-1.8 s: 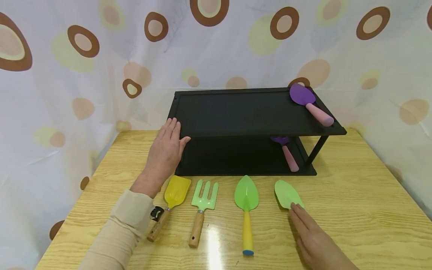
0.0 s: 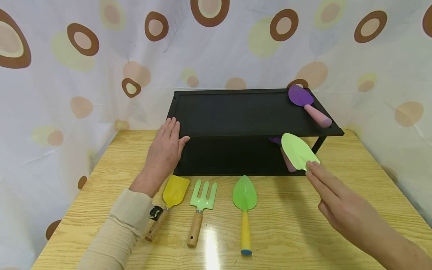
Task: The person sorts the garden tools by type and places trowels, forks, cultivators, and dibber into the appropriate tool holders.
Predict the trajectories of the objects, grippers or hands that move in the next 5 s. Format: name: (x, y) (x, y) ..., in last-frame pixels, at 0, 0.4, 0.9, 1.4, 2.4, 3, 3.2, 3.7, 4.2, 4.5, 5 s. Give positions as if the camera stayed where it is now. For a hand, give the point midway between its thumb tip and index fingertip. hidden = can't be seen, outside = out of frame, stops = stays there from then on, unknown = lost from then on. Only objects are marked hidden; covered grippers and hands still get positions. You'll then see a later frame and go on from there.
pale green trowel with wooden handle: (299, 152) (298, 139) (288, 125) (280, 114) (267, 101) (260, 98) stops
right hand: (316, 183) (313, 169) (302, 151) (292, 139) (271, 121) (263, 116) (262, 116) (263, 116) (261, 113) (260, 112) (265, 115)

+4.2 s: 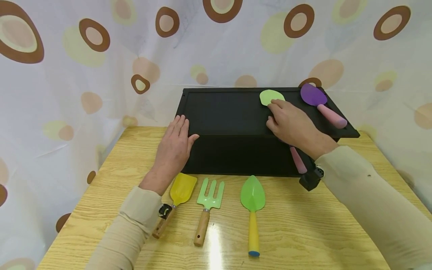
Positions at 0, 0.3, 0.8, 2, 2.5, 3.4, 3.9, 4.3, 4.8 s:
right hand: (272, 112) (272, 112) (277, 114) (290, 140) (289, 160) (277, 186) (270, 198) (261, 210) (253, 225)

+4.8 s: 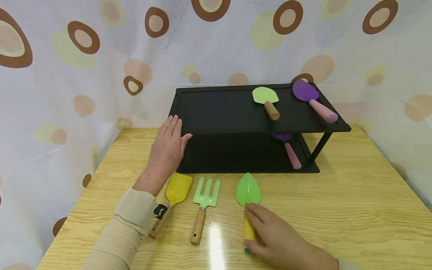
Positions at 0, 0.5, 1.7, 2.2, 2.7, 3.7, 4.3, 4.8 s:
green trowel with yellow handle: (248, 192) (248, 192) (245, 191) (246, 191) (246, 190) (246, 180) (246, 170) (243, 158)
right hand: (247, 222) (244, 231) (256, 218) (264, 221) (263, 217) (268, 209) (274, 200) (274, 188)

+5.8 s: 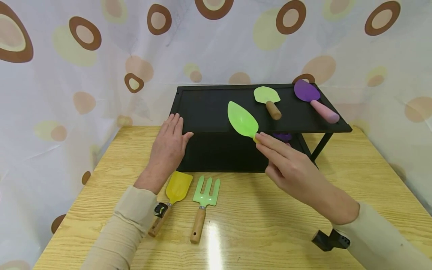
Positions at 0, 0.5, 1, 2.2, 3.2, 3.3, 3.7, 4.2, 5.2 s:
green trowel with yellow handle: (243, 121) (236, 111) (231, 103) (226, 96) stops
right hand: (266, 151) (254, 139) (243, 127) (228, 119) (221, 114) (222, 113) (234, 112) (258, 110) (319, 116)

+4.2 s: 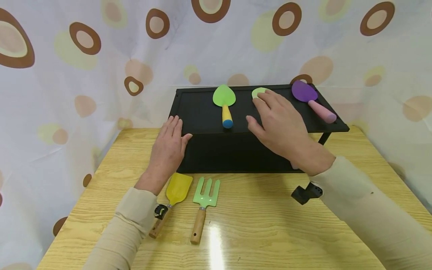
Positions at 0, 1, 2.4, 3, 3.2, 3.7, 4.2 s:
left hand: (193, 128) (193, 129) (193, 128) (191, 128) (190, 128) (183, 138) (182, 150)
right hand: (256, 110) (316, 115) (326, 122) unknown

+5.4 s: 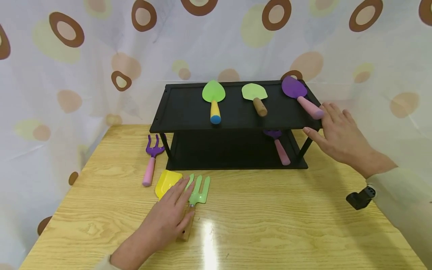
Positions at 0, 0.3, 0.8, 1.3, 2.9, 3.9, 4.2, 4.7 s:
pale green garden fork with wooden handle: (198, 193) (198, 193) (198, 193) (199, 191) (214, 185) (229, 164) (234, 160) (238, 155)
left hand: (200, 194) (206, 205) (208, 216) (203, 212) (207, 200) (226, 181) (231, 176) (238, 167)

